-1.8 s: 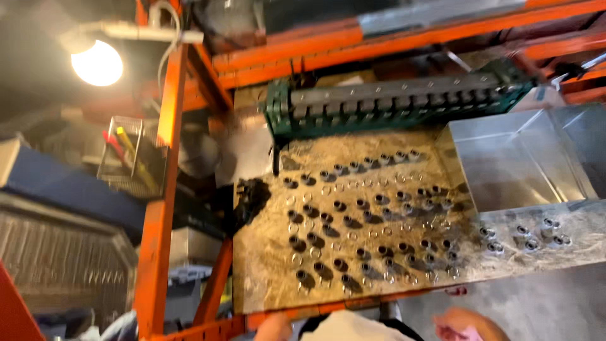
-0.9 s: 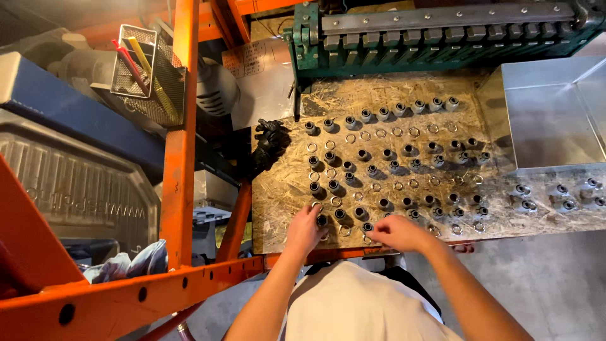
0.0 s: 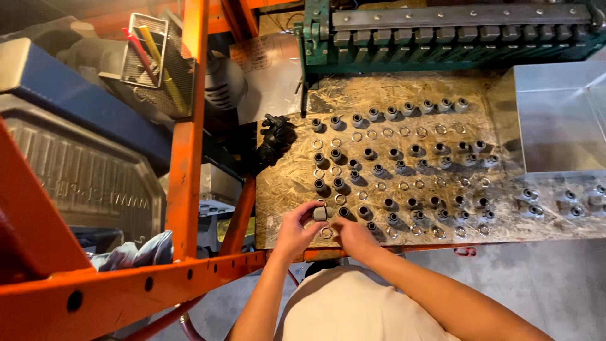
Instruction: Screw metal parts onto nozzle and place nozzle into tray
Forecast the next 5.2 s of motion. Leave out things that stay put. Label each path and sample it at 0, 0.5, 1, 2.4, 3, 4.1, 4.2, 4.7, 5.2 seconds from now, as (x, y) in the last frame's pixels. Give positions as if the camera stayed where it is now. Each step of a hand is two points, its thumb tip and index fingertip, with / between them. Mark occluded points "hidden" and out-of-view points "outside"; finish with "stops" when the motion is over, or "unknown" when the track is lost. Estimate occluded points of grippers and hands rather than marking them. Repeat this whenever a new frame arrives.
grey hex nozzle: (319, 214) (308, 212) (295, 214) (322, 193) (319, 186) (322, 182) (327, 182) (328, 179) (329, 177)
thin metal ring nut: (326, 233) hidden hidden (333, 192) (328, 184) (332, 180) (337, 180) (336, 175) (338, 175)
left hand: (329, 225)/(323, 204) (318, 224)/(311, 203) (305, 225)/(298, 204) (328, 205)/(326, 181) (324, 200)/(319, 175) (330, 196)/(325, 171) (333, 196)/(328, 170) (335, 194)/(330, 167) (337, 191)/(332, 165)
right hand: (333, 232)/(331, 229) (327, 241)/(323, 229) (325, 240)/(323, 230) (335, 185)/(328, 187) (335, 188)/(330, 172) (338, 183)/(332, 167) (342, 170)/(338, 183) (342, 179)/(334, 170) (341, 169)/(339, 172)

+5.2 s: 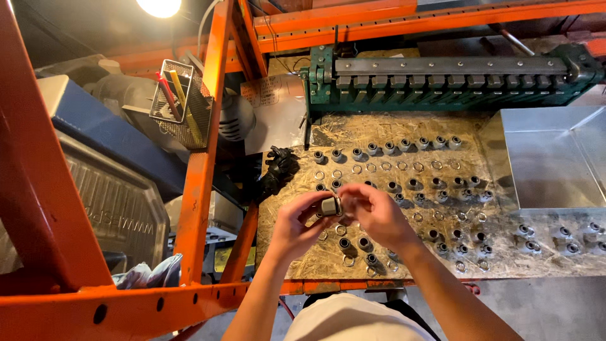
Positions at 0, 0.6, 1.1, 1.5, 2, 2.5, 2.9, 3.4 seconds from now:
thin metal ring nut: (338, 205) (342, 203) (347, 203) (344, 197) (348, 200) stops
left hand: (337, 220)/(333, 196) (343, 218)/(338, 193) (346, 217)/(343, 192) (345, 213)/(341, 189) (350, 214)/(345, 188) stops
right hand: (340, 199)/(339, 202) (344, 204)/(340, 192) (351, 195)/(344, 189) (348, 204)/(346, 190) (347, 202)/(345, 190) (352, 193)/(346, 205) (345, 204)/(343, 192) (349, 198)/(345, 192)

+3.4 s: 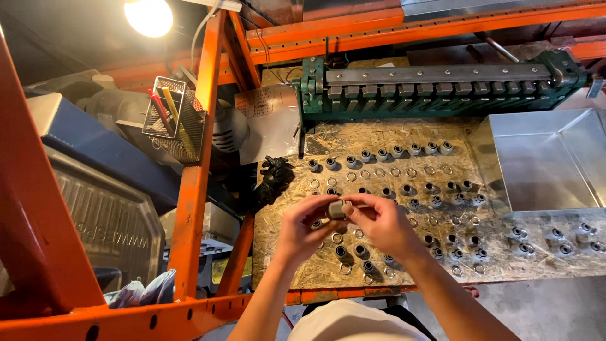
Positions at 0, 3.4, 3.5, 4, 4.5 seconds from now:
grey hex nozzle: (336, 209) (509, 168) stops
left hand: (344, 223)/(338, 198) (351, 260)/(350, 256) (346, 255)/(347, 249) (315, 255)/(316, 243) (335, 260)/(342, 246)
right hand: (342, 207)/(339, 200) (533, 193)/(540, 191) (510, 201)/(520, 196) (365, 235)/(367, 225) (351, 263)/(352, 255)

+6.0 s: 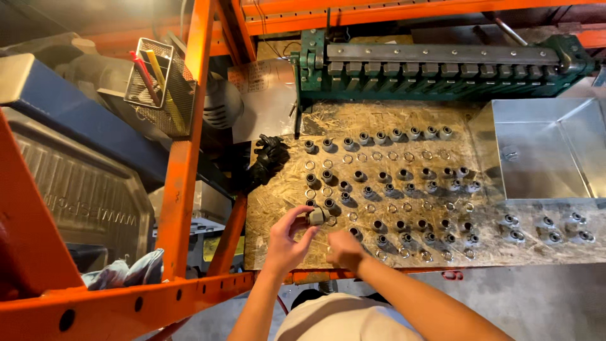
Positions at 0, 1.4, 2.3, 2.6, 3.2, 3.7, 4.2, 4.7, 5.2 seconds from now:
grey hex nozzle: (316, 218) (343, 211) (341, 195) (341, 199) (343, 204) (342, 203) (341, 202) (340, 193) (346, 181)
thin metal ring nut: (329, 249) (353, 211) (352, 192) (351, 199) (355, 203) (354, 203) (353, 201) (351, 191) (357, 181)
left hand: (319, 228)/(313, 211) (341, 224)/(337, 199) (343, 209)/(336, 185) (344, 213)/(336, 186) (348, 221)/(342, 193) (345, 221)/(338, 192) (343, 219)/(337, 194) (343, 211)/(336, 184) (347, 200)/(339, 170)
right hand: (327, 260)/(330, 248) (363, 207)/(352, 203) (361, 205)/(352, 188) (360, 207)/(352, 183) (362, 215)/(356, 191) (359, 225)/(354, 191) (355, 224)/(347, 186) (356, 205)/(353, 182) (362, 185)/(354, 177)

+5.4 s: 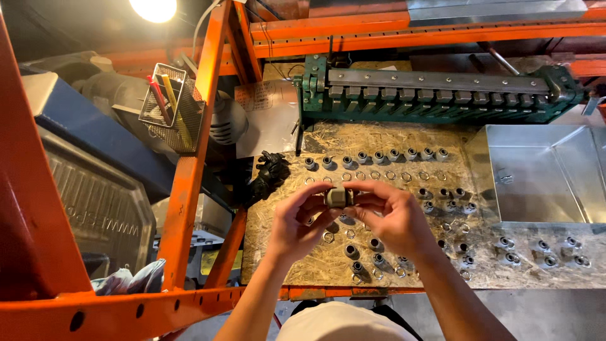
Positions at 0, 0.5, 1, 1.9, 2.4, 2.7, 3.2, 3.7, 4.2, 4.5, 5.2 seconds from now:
grey hex nozzle: (337, 197) (336, 200) (339, 188) (342, 184) (347, 184) (344, 182) (349, 184) (350, 186) (351, 188) (355, 189) (359, 188)
thin metal ring nut: (347, 197) (346, 200) (350, 188) (353, 184) (358, 184) (355, 182) (359, 185) (360, 186) (362, 189) (366, 190) (369, 186)
left hand: (337, 215)/(331, 187) (337, 215)/(330, 188) (338, 202)/(330, 175) (341, 198)/(333, 170) (348, 198)/(341, 169) (345, 197)/(337, 168) (350, 200)/(342, 172) (351, 201)/(345, 174) (352, 202)/(346, 175) (354, 202)/(351, 176) (358, 200)/(356, 175)
right hand: (350, 210)/(346, 187) (349, 203)/(344, 193) (354, 204)/(348, 182) (358, 199)/(350, 176) (359, 195)/(354, 172) (360, 196)/(353, 179) (363, 197)/(357, 178) (362, 202)/(357, 179) (366, 198)/(362, 180) (370, 189)/(366, 183) (373, 188)/(366, 179)

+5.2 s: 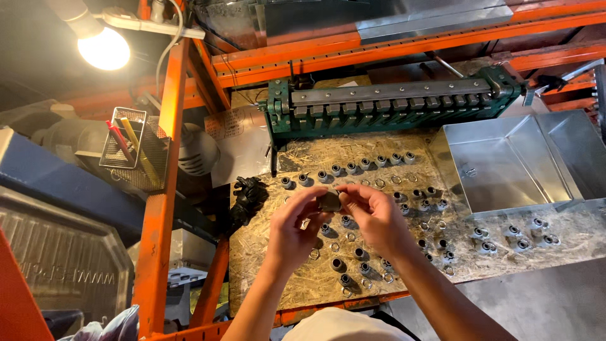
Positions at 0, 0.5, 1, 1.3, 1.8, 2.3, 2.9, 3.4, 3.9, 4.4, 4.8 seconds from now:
grey hex nozzle: (329, 202) (326, 200) (331, 203) (342, 201) (437, 206) (498, 171) (472, 168) stops
thin metal ring nut: (338, 199) (335, 198) (341, 200) (353, 200) hidden hidden hidden hidden hidden hidden hidden
left hand: (330, 213)/(324, 190) (329, 216)/(320, 191) (333, 215)/(325, 193) (345, 213)/(339, 190) (451, 210)/(453, 191) (430, 238)/(424, 225) unknown
right hand: (342, 200)/(335, 192) (340, 208)/(335, 194) (341, 202)/(338, 189) (351, 210)/(348, 188) (435, 225)/(440, 197) (490, 170)/(493, 167) (471, 168)/(477, 167) (470, 168)/(474, 162) (481, 167)/(484, 160) (397, 218)/(392, 207) (329, 258)/(322, 246)

